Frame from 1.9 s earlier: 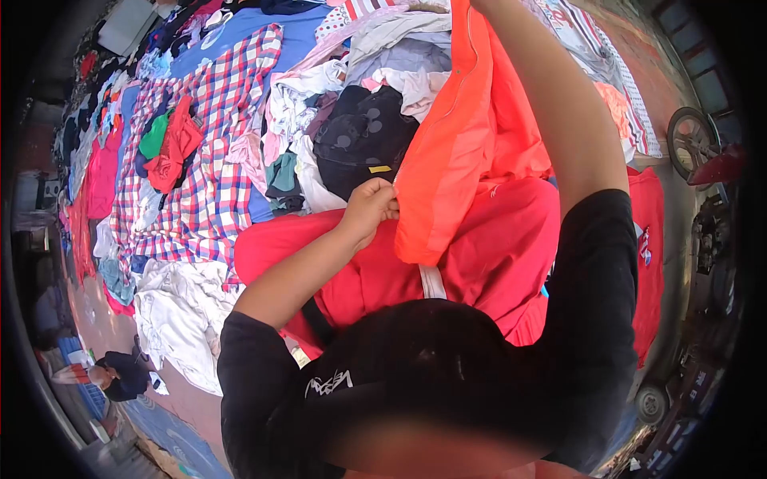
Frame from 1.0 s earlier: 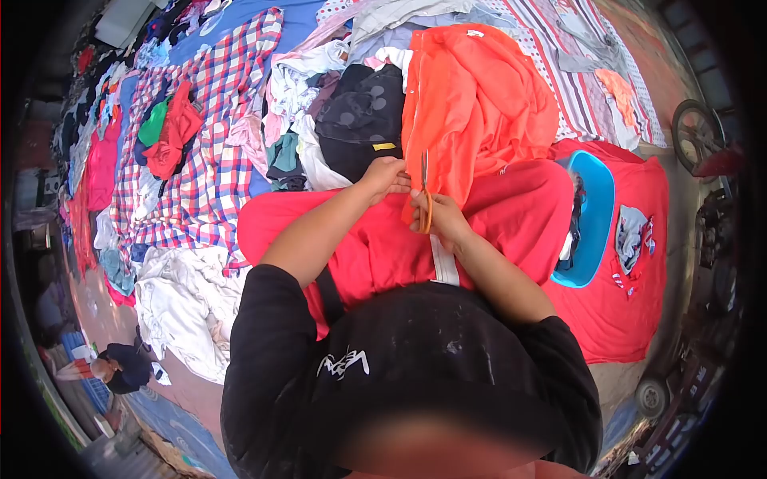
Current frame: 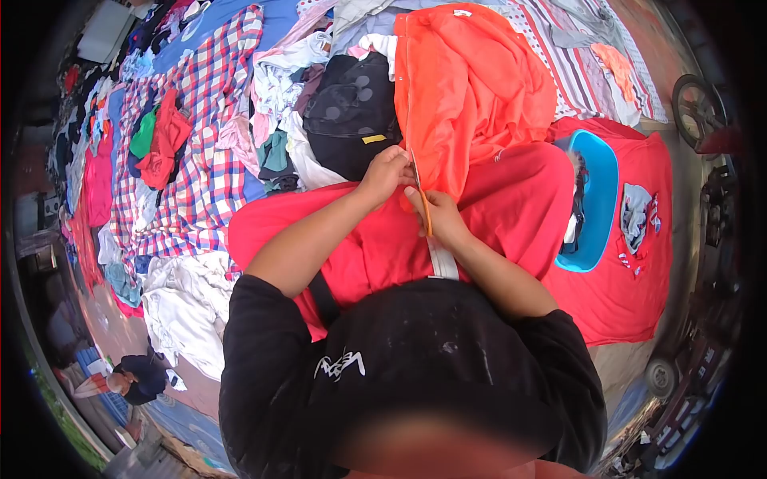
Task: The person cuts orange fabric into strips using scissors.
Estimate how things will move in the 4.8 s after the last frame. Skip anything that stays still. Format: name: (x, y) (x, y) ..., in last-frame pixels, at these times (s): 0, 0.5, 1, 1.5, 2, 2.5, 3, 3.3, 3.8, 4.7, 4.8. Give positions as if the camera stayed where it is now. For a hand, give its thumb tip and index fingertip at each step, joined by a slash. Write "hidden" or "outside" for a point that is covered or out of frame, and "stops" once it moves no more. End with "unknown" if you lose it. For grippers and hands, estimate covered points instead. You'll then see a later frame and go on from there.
orange jacket: (467, 90) (470, 92) (470, 93) (468, 92) (473, 92) (470, 90) (468, 92) (468, 92) (469, 94) (471, 119) (473, 126)
orange-handled scissors: (422, 194) (423, 195) (416, 194) (433, 205) (424, 195) (415, 185) (407, 178) (404, 170) (408, 149) (439, 72) (448, 59)
thin orange zipper strip: hidden hidden hidden hidden hidden hidden hidden hidden (396, 129) (401, 158) (406, 158)
left hand: (408, 151)/(413, 159) (412, 158)/(417, 168) (405, 157)/(402, 168) (388, 134)/(392, 140) (401, 147)/(409, 157) (399, 152)/(404, 164) (391, 152)/(396, 165) (386, 154)/(393, 160) (386, 173)/(389, 181) (377, 247)/(372, 257) (372, 266)/(370, 275)
right hand: (408, 189)/(414, 212) (410, 186)/(418, 210) (405, 191)/(416, 211) (422, 202)/(429, 228) (418, 184)/(416, 217) (412, 168)/(410, 199) (400, 162)/(398, 191) (401, 151)/(398, 183) (406, 129)/(402, 160) (433, 48)/(437, 74) (445, 31)/(449, 56)

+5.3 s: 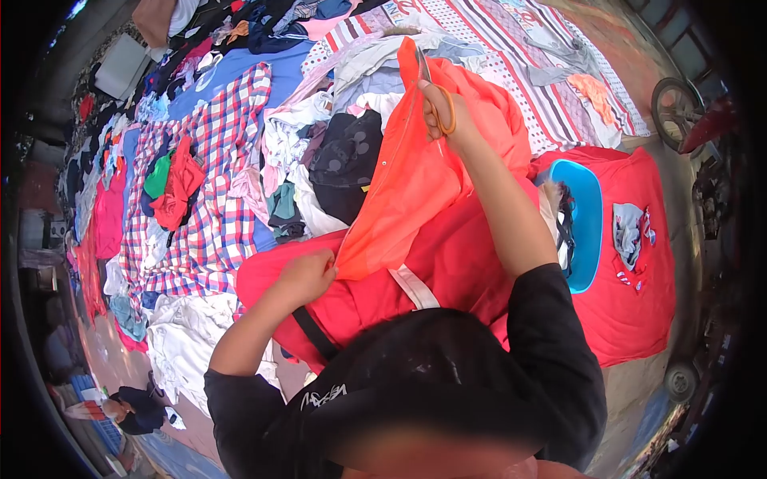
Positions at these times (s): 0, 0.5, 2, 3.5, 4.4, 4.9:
orange jacket: (434, 162) (439, 155) (435, 139) (436, 141) (446, 138) (446, 135)
orange-handled scissors: (433, 92) (406, 191) (411, 185) (410, 177) (417, 176) (419, 171)
thin orange zipper strip: hidden hidden (396, 161) (393, 156) (408, 148) (408, 150)
left hand: (329, 268)/(327, 264) (394, 185)/(395, 189) (401, 177)/(394, 183) (388, 165)/(391, 173) (406, 164)/(403, 170) (404, 177)/(401, 183)
right hand: (422, 83)/(428, 112) (399, 184)/(407, 211) (400, 176)/(410, 203) (397, 170)/(412, 199) (411, 163)/(409, 192) (416, 157)/(411, 188)

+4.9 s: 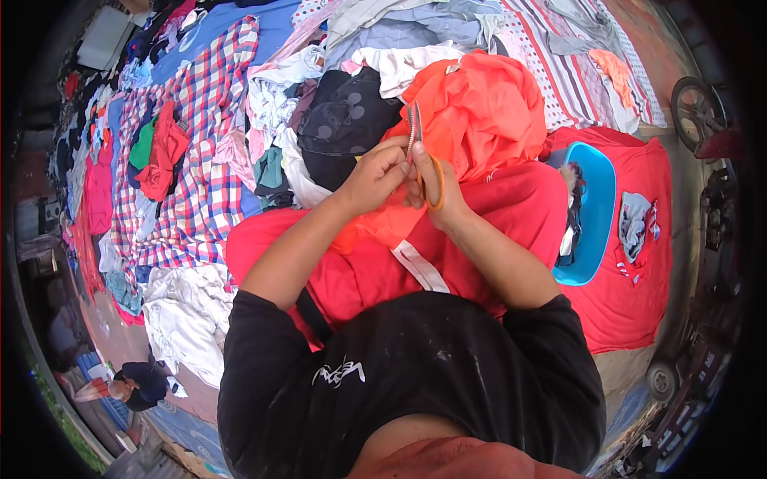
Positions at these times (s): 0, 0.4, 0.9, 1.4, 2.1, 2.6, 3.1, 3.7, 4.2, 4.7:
orange jacket: (465, 126) (467, 128) (467, 136) (467, 136) (467, 136) (468, 139) (455, 139) (383, 132) (393, 120) (396, 110)
orange-handled scissors: (424, 158) (431, 151) (468, 123) (388, 180) (438, 143) (663, 189) (525, 129) (422, 118) (424, 108) (463, 62)
thin orange zipper strip: (411, 129) (414, 144) (416, 171) (315, 153) (410, 137) (639, 172) hidden hidden hidden hidden
left hand: (405, 164)/(400, 170) (409, 176)/(401, 185) (405, 195)/(396, 200) (234, 103)/(241, 98) (400, 146)/(405, 140) (409, 131)/(403, 145) (403, 139)/(400, 135) (347, 125)/(329, 105) (314, 126)/(315, 119) (389, 176)/(368, 143)
right hand: (421, 142)/(412, 177) (430, 134)/(416, 170) (473, 106)/(456, 142) (381, 207)/(386, 207) (420, 162)/(424, 150) (646, 180)/(647, 178) (512, 133)/(526, 130) (420, 134)/(438, 121) (411, 131)/(419, 125) (437, 82)/(445, 76)

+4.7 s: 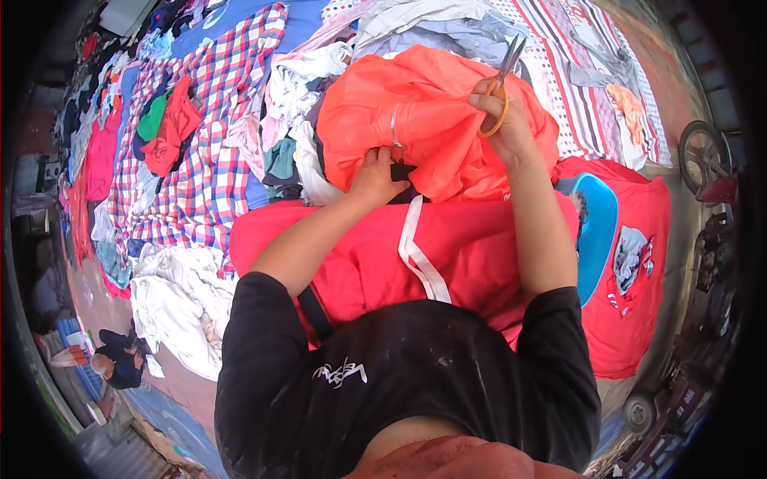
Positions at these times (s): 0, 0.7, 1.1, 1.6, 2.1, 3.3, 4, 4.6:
orange jacket: (431, 120) (454, 120) (447, 121) (450, 124) (451, 119) (439, 102) (448, 100) (454, 98)
orange-handled scissors: (500, 84) (568, 87) (437, 125) (472, 98) (458, 115) (667, 150) (561, 134) (446, 134)
left hand: (405, 183)/(389, 147) (390, 123)/(389, 120) (359, 92)/(383, 97) (405, 127)/(408, 118) (317, 74)/(325, 72) (255, 84)/(263, 78) unknown
right hand: (473, 99)/(480, 95) (544, 76)/(546, 80) (414, 134)/(431, 115) (454, 109)/(461, 107) (463, 125)/(475, 117) (662, 143)/(657, 149) unknown

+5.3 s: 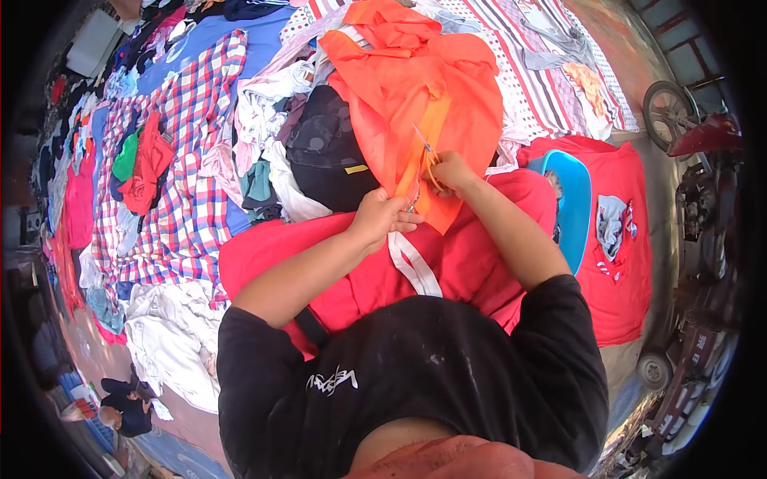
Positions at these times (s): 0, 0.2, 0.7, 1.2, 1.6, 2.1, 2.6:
orange jacket: (419, 108) (415, 108) (416, 94) (417, 91) (431, 96) (433, 104) (434, 108)
orange-handled scissors: (429, 156) (424, 162) (459, 111) (483, 143) (441, 240) (445, 226) (445, 225)
left hand: (409, 196)/(412, 196) (404, 197)/(409, 195) (408, 180)/(413, 185) (407, 151)/(416, 159) (424, 156)/(435, 157) (435, 172)/(445, 167) (436, 178)/(445, 178)
right hand: (420, 171)/(426, 172) (418, 178)/(418, 178) (435, 132)/(440, 124) (469, 147)/(461, 152) (432, 244)/(426, 255) (437, 222)/(432, 239) (436, 220)/(435, 242)

